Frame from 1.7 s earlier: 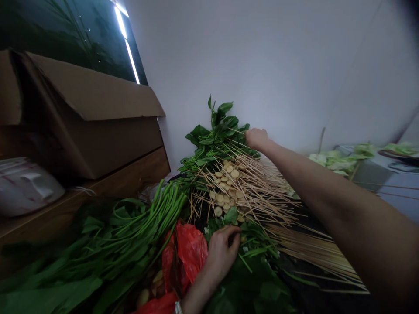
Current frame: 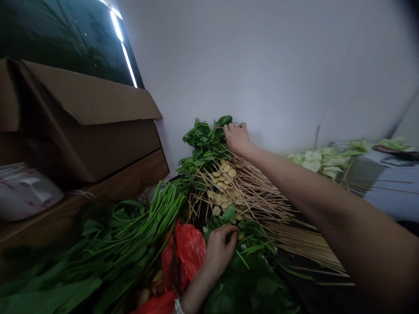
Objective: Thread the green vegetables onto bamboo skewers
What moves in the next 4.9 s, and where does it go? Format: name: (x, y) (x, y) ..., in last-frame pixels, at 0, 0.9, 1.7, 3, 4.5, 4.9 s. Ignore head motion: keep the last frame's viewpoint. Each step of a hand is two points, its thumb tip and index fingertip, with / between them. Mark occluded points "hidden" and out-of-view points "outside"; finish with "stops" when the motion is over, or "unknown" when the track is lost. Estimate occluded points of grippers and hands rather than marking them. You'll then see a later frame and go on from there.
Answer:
bamboo skewer threaded with leafy greens: (216, 130) (206, 123) stops
bamboo skewer with leafy sprigs: hidden hidden (299, 238) (257, 231) (301, 212) (306, 212)
leafy green sprig: hidden hidden (257, 245) (238, 231) (272, 229) (288, 230)
left hand: (234, 234)/(241, 233) (235, 226)/(238, 223) (253, 251)/(259, 242) (237, 222)/(236, 219) (225, 229)/(233, 227) (218, 257)/(229, 261)
right hand: (228, 137)/(226, 129) (273, 227)/(267, 229) (302, 244)/(298, 248) (270, 242)/(258, 230) (305, 219)/(295, 212) (312, 216)/(303, 211)

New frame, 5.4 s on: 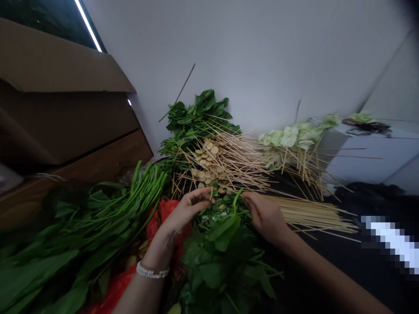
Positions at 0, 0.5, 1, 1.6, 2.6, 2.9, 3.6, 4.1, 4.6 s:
bamboo skewer with leafy sprigs: (241, 195) (230, 200) (230, 203) (277, 174) (263, 180) (263, 180) (264, 178) (268, 176) (232, 198)
leafy green sprig: (211, 198) (213, 198) (215, 203) (256, 173) (250, 173) (250, 174) (250, 170) (254, 173) hidden
leafy green sprig: hidden hidden hidden hidden hidden hidden hidden (244, 206) (207, 194)
left hand: (213, 203)/(215, 190) (214, 197)/(216, 195) (219, 202)/(219, 201) (226, 205)/(228, 205) (232, 222)/(238, 218) (204, 196)/(209, 194) (249, 212)/(260, 212) (246, 203)/(253, 204) (206, 191)/(204, 188)
right hand: (250, 202)/(241, 198) (243, 210)/(233, 203) (242, 212)/(232, 206) (278, 178)/(273, 173) (267, 186)/(260, 183) (266, 186)/(260, 184) (268, 183)/(260, 181) (274, 180)/(265, 176) (250, 208)/(239, 201)

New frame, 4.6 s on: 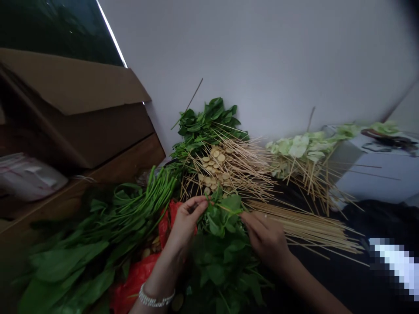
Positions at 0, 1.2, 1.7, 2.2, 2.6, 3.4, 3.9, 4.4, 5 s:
bamboo skewer with leafy sprigs: (232, 211) (233, 211) (232, 217) (285, 184) (280, 185) (274, 187) (269, 190) (261, 195) (230, 215)
leafy green sprig: (210, 205) (217, 211) (222, 218) (262, 182) (257, 186) (253, 188) (249, 190) (243, 198) hidden
leafy green sprig: hidden hidden hidden hidden hidden hidden (225, 241) (219, 227) (211, 209)
left hand: (209, 203)/(208, 198) (219, 203)/(219, 203) (225, 213)/(226, 214) (203, 203)/(205, 203) (216, 212)/(219, 215) (202, 221)/(206, 203) (225, 248)/(228, 252) unknown
right hand: (248, 221)/(238, 215) (244, 221)/(236, 214) (240, 225)/(230, 218) (289, 190)/(287, 185) (284, 191)/(279, 187) (277, 194)/(273, 190) (272, 196)/(268, 192) (267, 201)/(261, 199) (246, 223)/(236, 217)

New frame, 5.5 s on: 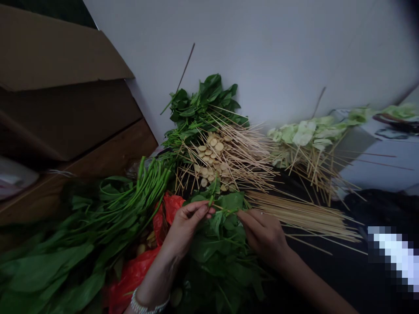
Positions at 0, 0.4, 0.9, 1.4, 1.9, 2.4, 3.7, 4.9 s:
bamboo skewer with leafy sprigs: (230, 211) (230, 212) (229, 215) (264, 190) (269, 186) (232, 209) (230, 211) (268, 188)
leafy green sprig: (211, 207) (214, 209) (221, 215) (246, 195) (261, 215) hidden hidden hidden
leafy green sprig: hidden hidden hidden (212, 201) (205, 192) (211, 203) (221, 212) (241, 184)
left hand: (209, 207)/(210, 203) (212, 207)/(212, 205) (221, 213)/(223, 215) (209, 200)/(215, 197) (203, 192)/(209, 185) (211, 197)/(211, 194) (220, 205)/(218, 203) (213, 204)/(219, 199)
right hand: (247, 221)/(234, 215) (247, 222)/(233, 216) (243, 224)/(230, 219) (271, 198)/(264, 195) (271, 198)/(267, 191) (250, 219)/(237, 212) (246, 221)/(234, 214) (275, 194)/(270, 191)

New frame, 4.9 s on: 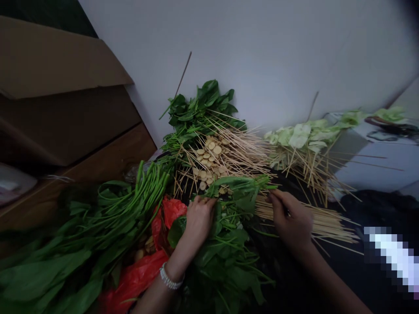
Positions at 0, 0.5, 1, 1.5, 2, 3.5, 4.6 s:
bamboo skewer with leafy sprigs: (265, 190) (257, 199) (232, 214) (231, 213) (231, 214) (223, 183) (213, 110)
leafy green sprig: (238, 187) (232, 196) hidden hidden hidden hidden hidden
leafy green sprig: (212, 205) (201, 194) (210, 203) (214, 207) (220, 211) (178, 175) (190, 54)
left hand: (212, 207)/(218, 202) (200, 191)/(201, 187) (209, 201)/(209, 200) (214, 205)/(213, 203) (215, 205)/(209, 188) (159, 183)/(188, 182) (194, 200)/(196, 195)
right hand: (272, 197)/(267, 193) (262, 206)/(255, 203) (245, 221)/(236, 217) (246, 221)/(234, 216) (242, 222)/(233, 217) (269, 205)/(261, 213) (251, 156)/(244, 152)

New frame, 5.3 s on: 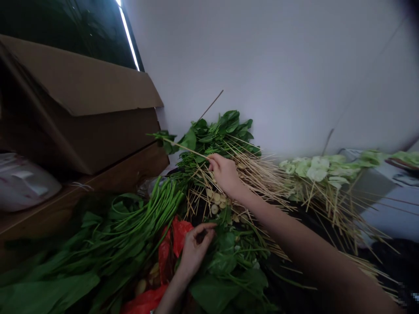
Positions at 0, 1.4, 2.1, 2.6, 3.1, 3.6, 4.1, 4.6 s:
bamboo skewer with leafy sprigs: (189, 150) (180, 166) stops
bamboo skewer: hidden (292, 238) (283, 237) (268, 233) (254, 248) (249, 252) (249, 251) (252, 256)
leafy green sprig: hidden hidden (239, 265) (241, 255) (238, 241) (240, 245) (239, 245) (240, 249)
left hand: (214, 229)/(216, 227) (229, 253)/(232, 248) (235, 269)/(242, 270) (241, 258)/(243, 263) (235, 242)/(233, 239) (239, 246)/(237, 242) (240, 248)/(235, 242) (241, 252)/(236, 247)
right hand: (211, 160)/(206, 161) (290, 239)/(285, 243) (286, 240)/(280, 243) (278, 250)/(265, 234) (271, 265)/(256, 245) (265, 267)/(250, 248) (267, 266)/(251, 248) (269, 271)/(254, 256)

